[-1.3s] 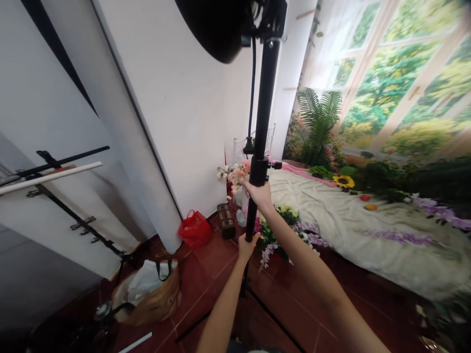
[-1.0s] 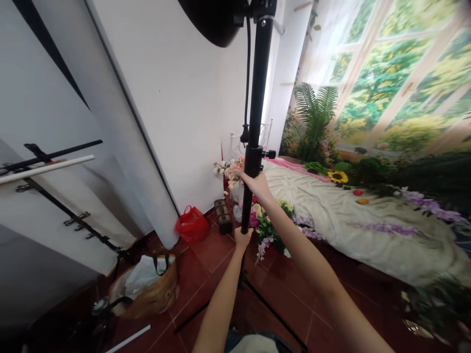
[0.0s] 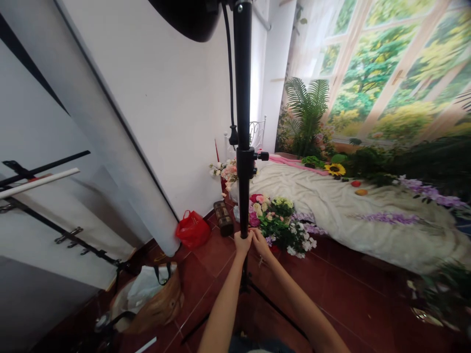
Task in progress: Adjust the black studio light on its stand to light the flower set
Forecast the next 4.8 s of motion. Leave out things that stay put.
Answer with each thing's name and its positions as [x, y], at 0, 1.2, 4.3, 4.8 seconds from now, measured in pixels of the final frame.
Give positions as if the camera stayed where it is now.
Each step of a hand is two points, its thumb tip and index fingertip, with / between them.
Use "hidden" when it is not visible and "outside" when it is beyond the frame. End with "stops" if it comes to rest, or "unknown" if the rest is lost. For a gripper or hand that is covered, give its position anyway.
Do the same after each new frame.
round black lamp on tripod stand: [245, 157] [247, 156] [240, 160] [261, 207]
right hand: [251, 233]/[249, 231] [255, 238]/[252, 235] [260, 241]/[256, 243] unknown

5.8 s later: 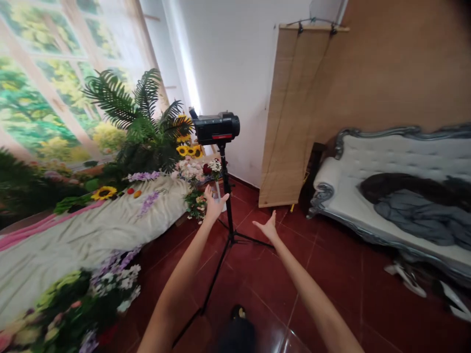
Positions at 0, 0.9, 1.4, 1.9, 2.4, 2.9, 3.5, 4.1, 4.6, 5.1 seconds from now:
black studio light with red label on stand: [224, 169] [224, 169] [223, 159] [219, 159] [218, 160] [217, 159] [217, 161] [221, 170] [222, 174] [220, 150]
left hand: [227, 196]/[211, 186] [242, 169]/[237, 163] [231, 154]/[226, 153] [229, 153]/[228, 157] [229, 153]/[229, 158] [230, 152]/[230, 156] [232, 151]/[232, 157] [227, 150]/[230, 155] [228, 180]/[226, 180] [232, 172]/[231, 177]
right hand: [255, 221]/[275, 211] [244, 191]/[255, 182] [236, 180]/[233, 179] [236, 179]/[236, 182] [234, 180]/[236, 183] [238, 183]/[237, 181] [241, 183]/[239, 182] [226, 178]/[226, 176] [222, 174]/[224, 176] [216, 149]/[220, 153]

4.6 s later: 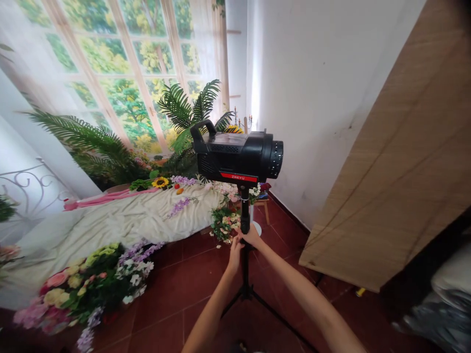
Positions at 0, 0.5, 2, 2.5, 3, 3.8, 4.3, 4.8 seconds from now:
black studio light with red label on stand: [245, 216] [248, 185] [249, 172] [249, 172] [249, 172] [248, 172] [249, 171] [244, 172]
left hand: [243, 241]/[243, 236] [253, 229]/[251, 235] [251, 226]/[250, 234] [251, 226]/[250, 234] [251, 227]/[249, 234] [252, 227]/[251, 234] [252, 227]/[250, 233] [255, 230]/[253, 233]
right hand: [236, 228]/[239, 232] [232, 196]/[237, 201] [254, 244]/[255, 249] [256, 244]/[254, 251] [256, 238]/[254, 251] [252, 245]/[255, 245] [256, 241]/[252, 245] [257, 241]/[251, 247]

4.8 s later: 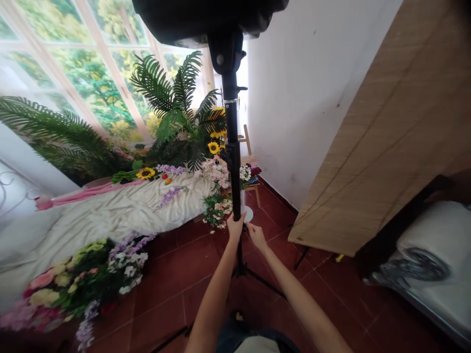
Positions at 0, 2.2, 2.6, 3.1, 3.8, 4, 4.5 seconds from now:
right hand: [248, 224]/[243, 230] outside outside unknown

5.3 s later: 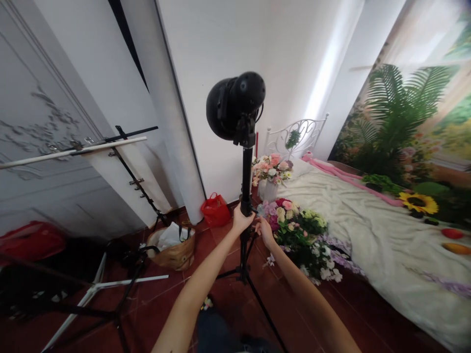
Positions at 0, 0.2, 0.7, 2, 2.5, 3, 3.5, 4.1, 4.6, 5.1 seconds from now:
round black lamp on tripod stand: [246, 196] [246, 205] [246, 211] [246, 212] [245, 214] [245, 216] [244, 216] [244, 224] stops
left hand: [254, 212]/[251, 209] [253, 223]/[249, 218] [253, 229]/[250, 226] [251, 232]/[249, 227] [250, 230]/[248, 223] [251, 230]/[248, 225] [251, 230]/[250, 226] [250, 246]/[246, 240] outside unknown
right hand: [262, 216]/[255, 221] [262, 224]/[257, 231] [260, 226]/[253, 229] [240, 226]/[240, 222] [256, 228]/[253, 223] [255, 224]/[253, 229] [257, 226]/[254, 230] [264, 235]/[263, 250] unknown

